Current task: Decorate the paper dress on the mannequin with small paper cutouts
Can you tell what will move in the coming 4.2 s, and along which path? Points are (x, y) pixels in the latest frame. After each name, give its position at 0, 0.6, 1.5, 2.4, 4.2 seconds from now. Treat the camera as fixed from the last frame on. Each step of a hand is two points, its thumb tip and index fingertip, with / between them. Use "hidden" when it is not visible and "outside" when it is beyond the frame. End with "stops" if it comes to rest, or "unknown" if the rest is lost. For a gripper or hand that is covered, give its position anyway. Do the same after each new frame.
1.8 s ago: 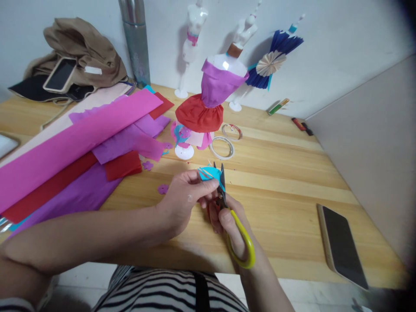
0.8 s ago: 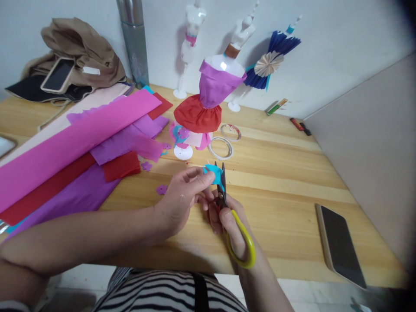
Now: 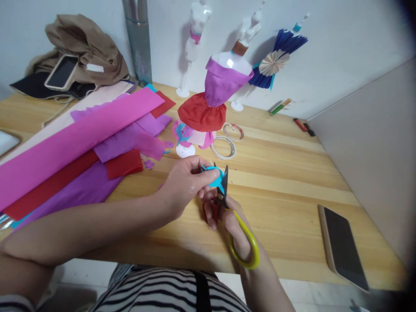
left hand: (220, 171)/(210, 176) (220, 171)/(210, 176) (220, 171)/(211, 175) (220, 172)/(210, 175) (226, 181)/(216, 172)

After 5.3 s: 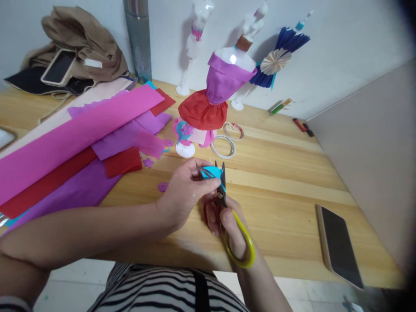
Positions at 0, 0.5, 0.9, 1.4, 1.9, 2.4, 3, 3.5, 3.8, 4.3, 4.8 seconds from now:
left hand: (221, 180)/(212, 171) (222, 181)/(211, 167) (219, 175)/(210, 157) (223, 179)/(213, 156) (219, 175)/(211, 158) (220, 180)/(213, 161) (220, 178)/(213, 161) (219, 178)/(213, 161) (218, 178)/(213, 159) (216, 176)/(211, 158) (215, 173)/(211, 156)

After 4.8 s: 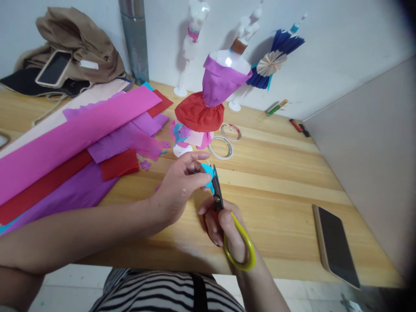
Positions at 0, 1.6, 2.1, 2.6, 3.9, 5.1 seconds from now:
small turquoise paper cutout: (209, 176) (215, 183) (214, 183) (214, 183) (207, 187) (205, 196)
left hand: (212, 176)/(208, 158) (218, 186)/(218, 163) (218, 187)/(219, 164) (217, 186)/(219, 164) (210, 189)/(223, 170) (209, 201)/(220, 172)
right hand: (222, 209)/(200, 214) (237, 211)/(203, 216) unknown

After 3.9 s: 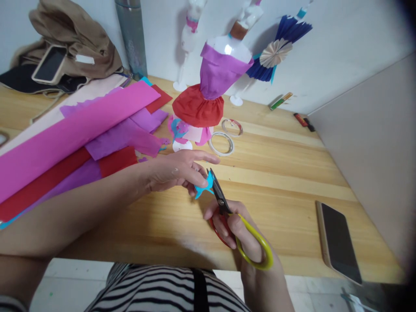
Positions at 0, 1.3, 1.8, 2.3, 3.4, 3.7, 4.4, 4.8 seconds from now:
scissors with yellow and red handles: (226, 210) (221, 211) (221, 212) hidden (213, 207) stops
small turquoise paper cutout: (206, 184) (204, 193) (205, 196) (205, 196) (216, 177) (214, 178) (213, 177) (218, 177)
left hand: (209, 186)/(222, 167) (207, 198)/(220, 169) (211, 203)/(223, 173) (211, 201)/(222, 173) (220, 182)/(225, 155) (219, 181)/(224, 154) (218, 173)/(219, 160) (217, 168)/(217, 162)
right hand: (232, 215)/(207, 219) (226, 217)/(202, 217) (224, 221)/(199, 216) unknown

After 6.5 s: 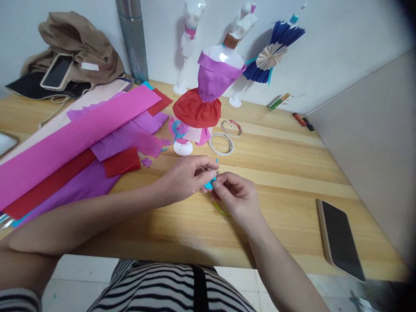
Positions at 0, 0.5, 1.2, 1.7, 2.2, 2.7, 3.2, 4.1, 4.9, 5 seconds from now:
small turquoise paper cutout: (211, 183) (213, 182) (210, 182) (214, 177) (217, 181) (220, 171) (216, 173) (214, 172) (218, 175) (217, 176)
left hand: (215, 174)/(218, 174) (215, 176)/(214, 178) (213, 172)/(211, 180) (215, 181)/(210, 180) (221, 167)/(212, 177) (221, 188)/(216, 186) (219, 183)/(207, 183) (219, 184)/(210, 184) (210, 173)/(200, 181) (212, 176)/(202, 184)
right hand: (208, 182)/(214, 190) (218, 176)/(214, 190) (211, 179)/(213, 190) (222, 177)/(215, 185) (221, 175)/(223, 183) (227, 172)/(227, 177) (224, 173)/(223, 180) (218, 173)/(220, 178) (225, 177)/(213, 186) (222, 176)/(215, 187)

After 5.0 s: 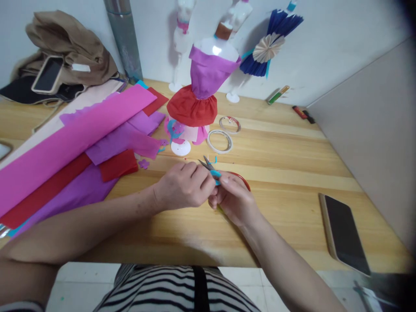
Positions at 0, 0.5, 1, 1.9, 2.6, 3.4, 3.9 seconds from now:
scissors with yellow and red handles: (211, 167) (211, 167) (211, 167) (211, 167) (211, 167) (211, 167) (217, 181)
small turquoise paper cutout: (216, 176) (220, 178) (216, 187) (212, 187) (215, 176) (211, 174) (202, 161)
left hand: (211, 176)/(201, 184) (201, 176)/(210, 171) (218, 195)/(205, 194) (222, 185)/(206, 186) (225, 178)/(208, 183) (220, 181)/(205, 182) (215, 158)/(196, 168)
right hand: (220, 176)/(214, 187) (215, 182)/(221, 186) (206, 195)/(215, 195) (210, 191)/(216, 191) (214, 182)/(217, 188) (215, 175)/(220, 185) (221, 190)/(219, 180)

